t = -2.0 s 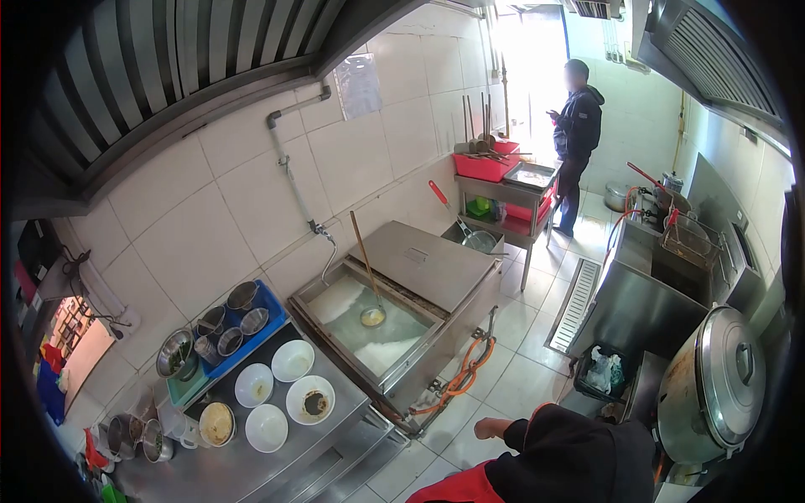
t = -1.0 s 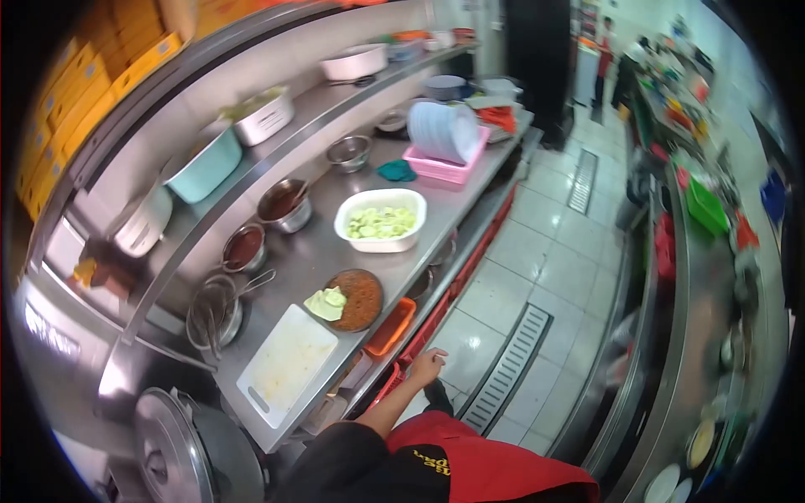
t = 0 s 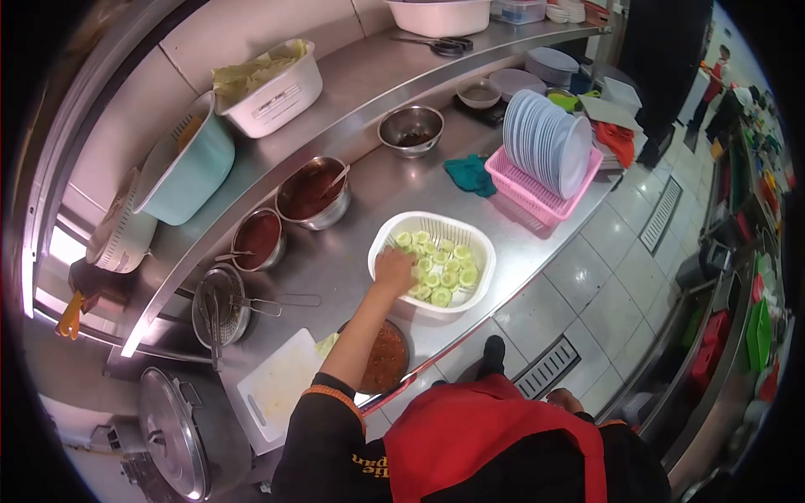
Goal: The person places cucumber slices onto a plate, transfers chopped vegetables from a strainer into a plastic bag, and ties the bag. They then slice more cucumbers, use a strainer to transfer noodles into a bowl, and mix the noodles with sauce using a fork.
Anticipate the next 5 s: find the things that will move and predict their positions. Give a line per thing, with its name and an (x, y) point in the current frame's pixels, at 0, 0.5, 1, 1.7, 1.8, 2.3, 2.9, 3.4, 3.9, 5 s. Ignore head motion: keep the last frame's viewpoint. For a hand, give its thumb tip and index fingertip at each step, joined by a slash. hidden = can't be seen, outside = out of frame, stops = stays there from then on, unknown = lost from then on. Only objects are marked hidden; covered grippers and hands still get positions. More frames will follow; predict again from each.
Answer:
round cucumber slice: hidden (444, 300) (407, 318) (349, 344) stops
left hand: (412, 279)/(413, 265) (443, 285)/(440, 277) (421, 250)/(412, 247) (402, 254)/(405, 252) (403, 271)/(405, 268) (420, 267)/(414, 265) (422, 282)/(417, 274) (428, 283)/(415, 271) (420, 278)/(410, 272) (470, 252)/(466, 243)
right hand: (547, 396)/(546, 400) (576, 309)/(573, 310) (557, 309)/(552, 306) (554, 307)/(550, 304) (551, 308)/(547, 304) (562, 321)/(559, 319) (549, 336)/(548, 336) (549, 361)/(548, 362) (570, 327)/(569, 331) (715, 162)/(744, 155)

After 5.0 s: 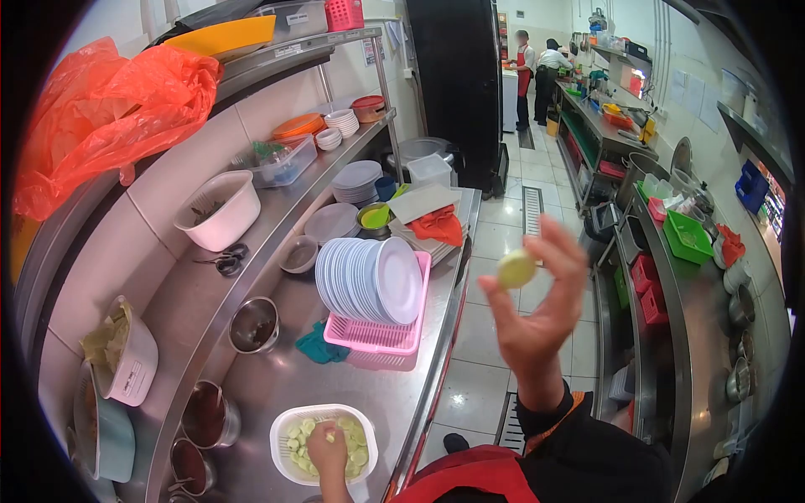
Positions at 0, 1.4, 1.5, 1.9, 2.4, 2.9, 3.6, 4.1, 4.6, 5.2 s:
round cucumber slice: (516, 269) (398, 280) (365, 309) (312, 400) (344, 412) (364, 407) (360, 423) (352, 432) hidden hidden
left hand: (340, 432)/(333, 426) (319, 441)/(314, 443) (310, 441)/(307, 441) (289, 465)/(286, 461) (300, 468)/(296, 460) (310, 454)/(299, 445) (328, 450)/(319, 445) (311, 451)/(302, 447) (292, 471)/(280, 461) (297, 471)/(284, 450)
right hand: (485, 282)/(525, 244) (397, 291)/(400, 260) (367, 323)/(362, 294) (322, 408)/(303, 391) (355, 420)/(336, 407) (374, 415)/(357, 402) (370, 429)/(351, 418) (364, 437)/(342, 426) (355, 425)/(344, 409) (373, 448)/(366, 434)

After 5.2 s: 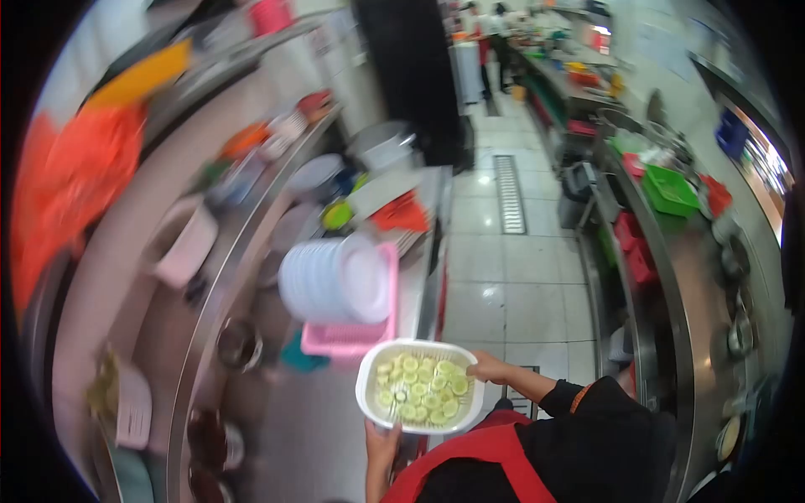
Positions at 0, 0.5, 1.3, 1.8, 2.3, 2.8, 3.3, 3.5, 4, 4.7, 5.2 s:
white plastic strainer basket: (420, 386) (423, 372) (412, 205) (425, 144) (442, 109) (455, 88) (433, 77) (439, 70) (441, 70) (456, 83) (452, 84)
white plastic basin: (420, 390) (418, 372) (411, 210) (425, 148) (442, 112) (455, 91) (434, 80) (440, 74) (443, 74) (458, 86) (455, 89)
pile of cucumber slices: (421, 389) (427, 377) (410, 208) (424, 145) (441, 109) (454, 88) (433, 77) (438, 71) (440, 71) (455, 84) (452, 85)
left hand: (397, 424)/(374, 409) (398, 391)/(408, 377) (400, 204)/(411, 201) (408, 148)/(408, 147) (429, 106)/(429, 108) (442, 86)/(442, 90) (426, 77)/(426, 80) (432, 69)/(431, 72) (436, 68)/(434, 71) (422, 92)/(419, 95) unknown
right hand: (467, 374)/(454, 365) (454, 412)/(467, 380) (456, 214)/(469, 194) (453, 125)/(454, 124) (463, 99)/(466, 99) (468, 78)/(472, 80) (443, 66)/(445, 67) (449, 62)/(451, 63) (449, 64)/(450, 65) (462, 79)/(462, 81) unknown

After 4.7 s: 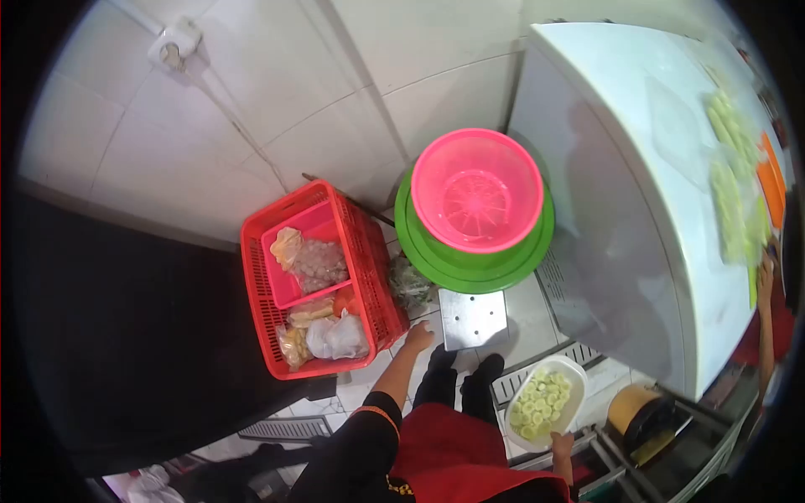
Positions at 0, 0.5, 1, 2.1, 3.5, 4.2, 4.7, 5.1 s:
white plastic strainer basket: (546, 402) (550, 382) (552, 363) (735, 320) (744, 315) stops
white plastic basin: (546, 405) (539, 387) (533, 371) (732, 326) (739, 319) stops
translucent plastic bag of green peels: (410, 284) (404, 281) (397, 277) (702, 364) (750, 197) (766, 233) (776, 238) hidden
pile of cucumber slices: (541, 404) (548, 386) (554, 369) (724, 319) (734, 315) stops

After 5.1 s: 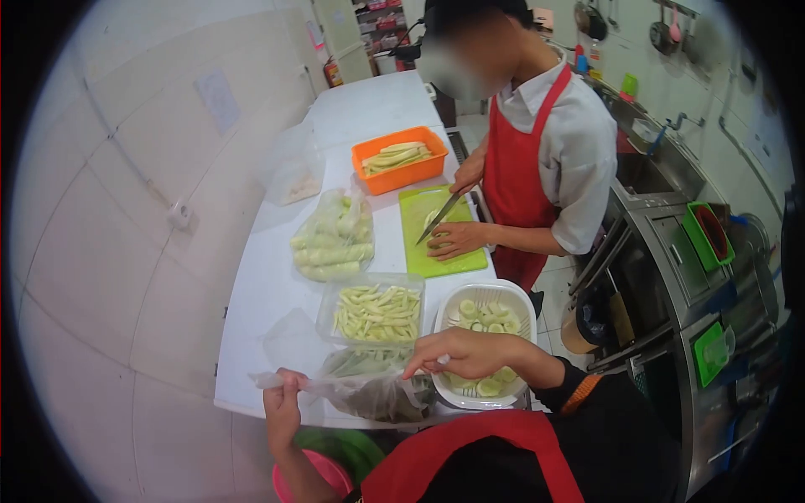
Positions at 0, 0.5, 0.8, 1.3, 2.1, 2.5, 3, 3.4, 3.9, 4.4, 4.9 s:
white plastic strainer basket: (484, 342) (484, 342) (484, 342) (490, 342) (480, 341) (475, 348) (485, 297) (262, 297) (286, 344) (299, 334) (490, 299)
translucent plastic bag of green peels: (367, 385) (343, 388) (336, 399) (346, 397) (359, 391) (351, 393) (340, 396) (354, 416) (330, 407) (341, 409) (342, 406)
pile of cucumber slices: (483, 342) (483, 342) (483, 342) (488, 341) (478, 343) (476, 347) (476, 306) (269, 297) (340, 389) (360, 405) (352, 413)
left hand: (286, 373)/(301, 384) (262, 364)/(277, 365) (275, 399)/(275, 375) (259, 398)/(249, 367) (253, 390)/(247, 360) unknown
right hand: (434, 374)/(417, 376) (374, 417)/(362, 402) (391, 403)/(374, 371) (517, 328)/(530, 312) (518, 306)/(525, 299) (505, 301)/(510, 293) (540, 239)/(547, 234) (327, 209)/(349, 206) (339, 357)/(362, 367) (362, 350)/(385, 361) (537, 260)/(534, 246)

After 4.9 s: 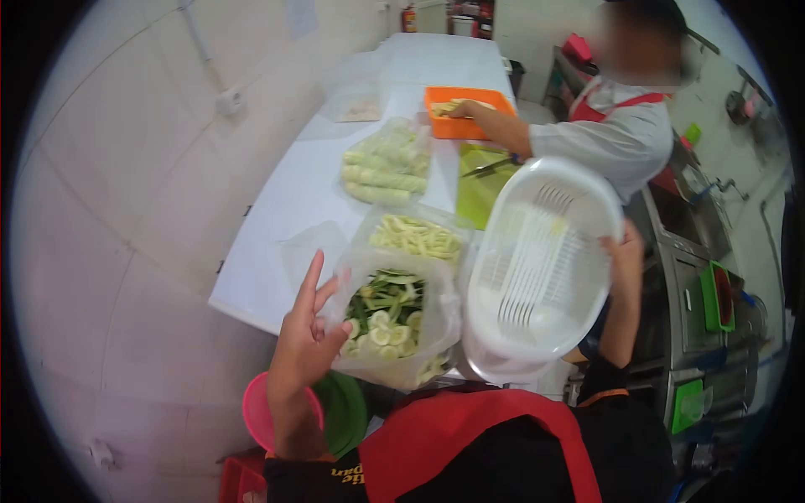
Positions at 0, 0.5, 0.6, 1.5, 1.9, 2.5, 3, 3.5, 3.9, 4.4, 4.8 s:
white plastic strainer basket: (543, 260) (511, 320) (512, 319) (508, 331) stops
translucent plastic bag of green peels: (392, 319) (423, 304) (433, 310) (386, 473) outside outside outside outside outside (397, 488) (332, 490)
left hand: (349, 327)/(315, 259) (464, 353)/(437, 268) (463, 349)/(434, 278) outside outside outside outside unknown
right hand: (601, 235)/(601, 222) (543, 293)/(551, 267) (548, 285)/(553, 256) (366, 308)/(349, 310) outside outside outside outside outside (376, 490)/(379, 490) (417, 473)/(418, 473)

